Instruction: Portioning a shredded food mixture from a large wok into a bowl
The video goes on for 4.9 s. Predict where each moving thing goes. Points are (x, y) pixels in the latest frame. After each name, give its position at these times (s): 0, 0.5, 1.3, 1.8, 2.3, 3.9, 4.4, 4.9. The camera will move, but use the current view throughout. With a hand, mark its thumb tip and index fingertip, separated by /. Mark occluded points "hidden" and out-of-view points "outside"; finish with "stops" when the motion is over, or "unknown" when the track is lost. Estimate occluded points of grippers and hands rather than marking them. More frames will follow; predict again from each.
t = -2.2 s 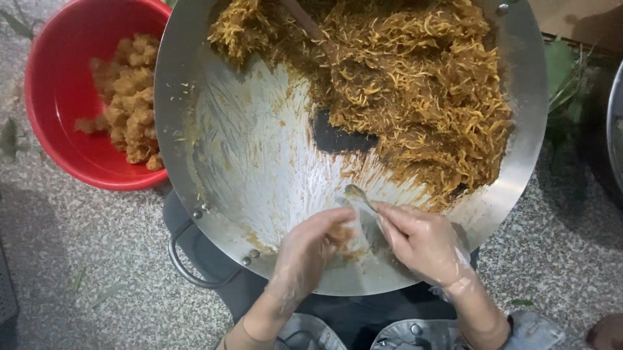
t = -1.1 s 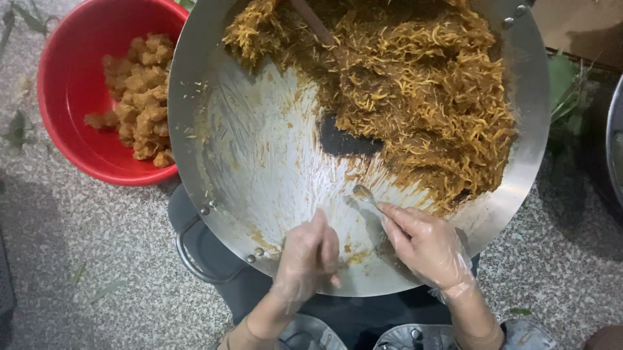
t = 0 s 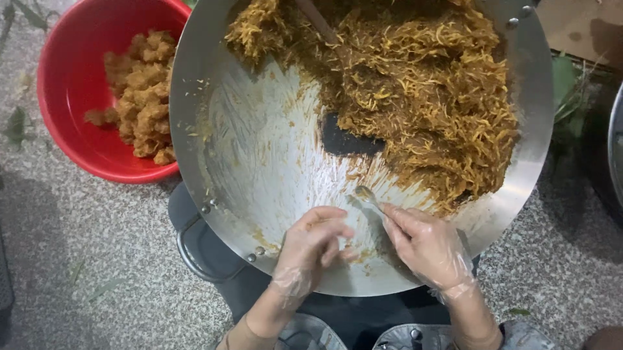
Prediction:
small metal spoon: (371, 199) (418, 153) (368, 214) (393, 163) (399, 161) (374, 198) (406, 144) (357, 194)
lump of shredded food: (238, 205) (116, 149) hidden hidden hidden hidden hidden hidden
lump of shredded food: hidden hidden (358, 208) (386, 153) (391, 156) hidden hidden hidden
left hand: (346, 226)/(345, 216) (92, 148)/(113, 129) (332, 220)/(328, 190) (332, 220)/(324, 190) (328, 220)/(324, 191) (292, 215)/(293, 257) (131, 146)/(86, 108) (308, 214)/(301, 183)
right hand: (387, 223)/(381, 205) (440, 191)/(428, 159) (389, 220)/(373, 199) (414, 179)/(398, 164) (423, 188)/(406, 164) (393, 217)/(382, 194) (438, 163)/(421, 143) (365, 210)/(352, 193)

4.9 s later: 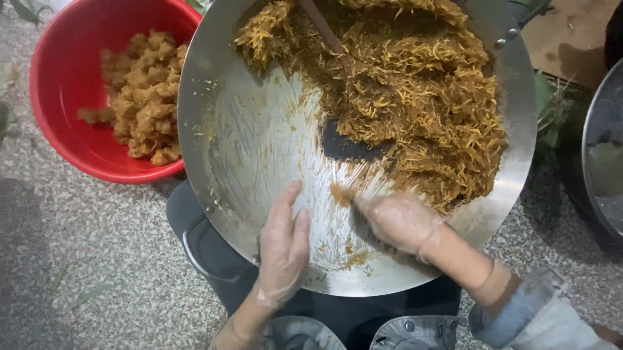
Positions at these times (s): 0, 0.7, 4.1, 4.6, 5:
small metal spoon: (350, 197) (362, 205) (375, 201) (432, 179) (380, 228)
left hand: (308, 214)/(300, 184) (311, 201)/(310, 248) (302, 198)/(302, 230) (315, 196)/(326, 205) (337, 211)/(338, 198)
right hand: (358, 213)/(345, 197) (381, 230)/(371, 211) (391, 223)/(380, 205) (443, 200)/(440, 193) (419, 232)/(375, 218)

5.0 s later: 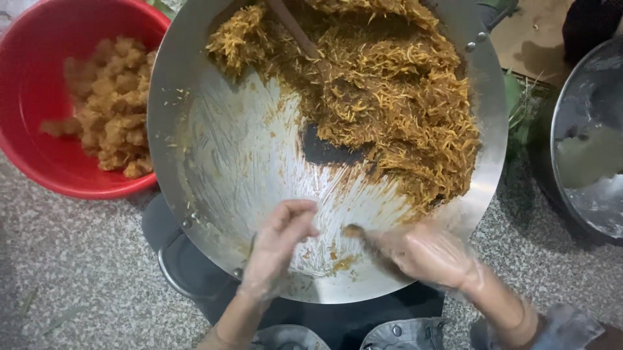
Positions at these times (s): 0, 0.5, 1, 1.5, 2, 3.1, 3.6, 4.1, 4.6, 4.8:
small metal spoon: (361, 234) (351, 214) (348, 204) (346, 206) (396, 162) (381, 162) (388, 168) (343, 249) (320, 238) (318, 238)
lump of shredded food: hidden hidden hidden hidden hidden (374, 158) (380, 162) (333, 240) (304, 231) (299, 231)
left hand: (316, 220)/(318, 205) (302, 218)/(314, 223) (304, 215)/(317, 203) (279, 203)/(282, 246) (227, 206)/(244, 197) (304, 230)/(301, 204) (303, 229)/(302, 204) (331, 239)/(338, 230) (297, 213)/(310, 207) (289, 212)/(301, 208)
right hand: (400, 236)/(355, 224) (379, 242)/(363, 223) (366, 225)/(359, 208) (363, 225)/(354, 207) (412, 188)/(405, 166) (395, 183)/(383, 157) (393, 190)/(399, 186) (365, 269)/(345, 248) (354, 267)/(329, 245) (355, 275)/(330, 248)

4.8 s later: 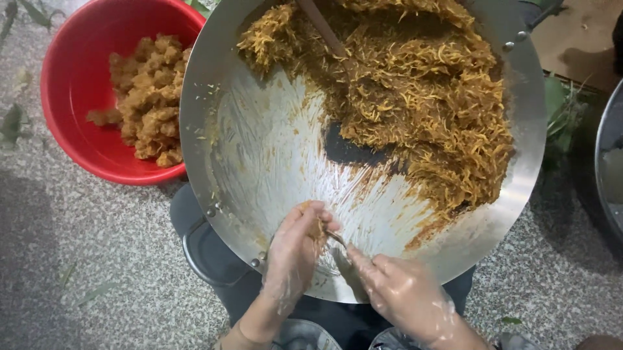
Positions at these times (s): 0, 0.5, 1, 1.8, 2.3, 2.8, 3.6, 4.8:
small metal spoon: (337, 238) (326, 274) (364, 213) (361, 212) (415, 215) (489, 204) (390, 253) (376, 208)
lump of shredded food: (317, 229) (310, 244) (328, 233) (315, 233) hidden hidden hidden hidden
lump of shredded food: hidden hidden hidden hidden hidden hidden (375, 247) (322, 246)
left hand: (309, 210)/(321, 207) (304, 211)/(318, 235) (320, 222)/(333, 203) (316, 216)/(329, 223) (237, 205)/(252, 216) (212, 184)/(178, 141) (384, 256)/(383, 228) (318, 213)/(338, 244)
right hand: (372, 277)/(347, 249) (345, 291)/(330, 273) (382, 247)/(381, 224) (381, 243)/(376, 223) (466, 257)/(420, 212) (520, 229)/(504, 201) (416, 271)/(393, 257) (391, 229)/(386, 212)

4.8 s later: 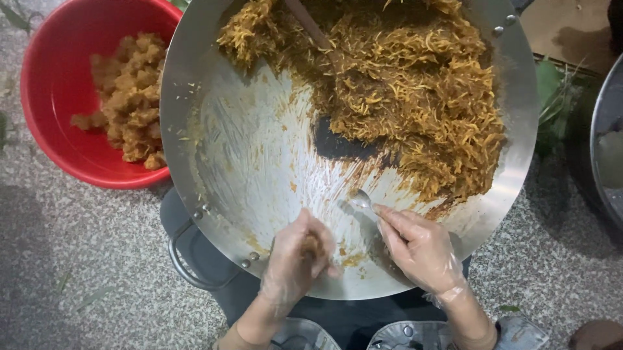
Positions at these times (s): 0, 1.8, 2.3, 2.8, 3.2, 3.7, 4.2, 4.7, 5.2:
small metal spoon: (365, 204) (441, 198) (381, 259) (383, 253) (373, 239) (353, 235) (369, 209) (362, 210) (337, 180)
lump of shredded food: hidden hidden (364, 258) (365, 249) (358, 230) (307, 232) (317, 240) hidden hidden
left hand: (304, 213)/(326, 243) (220, 188)/(191, 146) (354, 240)/(374, 241) (353, 245)/(351, 237) (345, 235)/(341, 201) (302, 208)/(317, 233) (317, 222)/(336, 213) (291, 209)/(289, 255) (89, 145)/(46, 110)
right hand: (381, 225)/(376, 208) (456, 209)/(445, 187) (397, 273)/(381, 256) (396, 269)/(386, 251) (385, 259)/(378, 237) (373, 263)/(367, 241) (384, 239)/(384, 219) (379, 235)/(377, 217) (365, 182)/(344, 170)

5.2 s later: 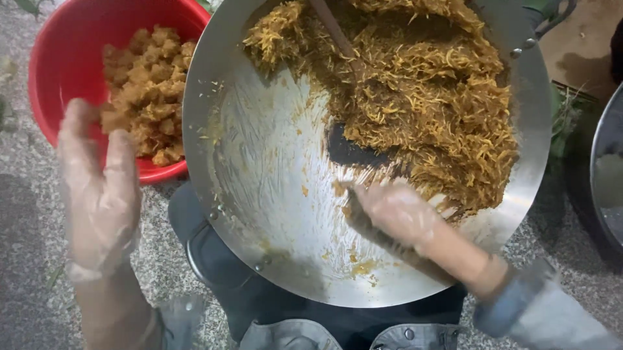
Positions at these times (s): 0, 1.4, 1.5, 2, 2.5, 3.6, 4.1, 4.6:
small metal spoon: (349, 187) (395, 159) (381, 183) (365, 255) (373, 207) (435, 200) (363, 254) (376, 212)
lump of shredded food: hidden (383, 153) (368, 180) (353, 250) hidden (327, 245) (345, 248) hidden
left hand: (122, 140)/(78, 102) (338, 235)/(333, 209) (337, 237)/(332, 209) (338, 239)/(351, 233) (318, 219)/(336, 256) (321, 226)/(334, 238) (361, 251)/(366, 239) (323, 223)/(318, 269)
right hand: (377, 191)/(357, 178) (413, 168)/(398, 165) (398, 186)/(395, 205) (387, 274)/(372, 252) (391, 229)/(386, 215) (447, 213)/(459, 217) (388, 275)/(366, 253) (391, 238)/(386, 221)

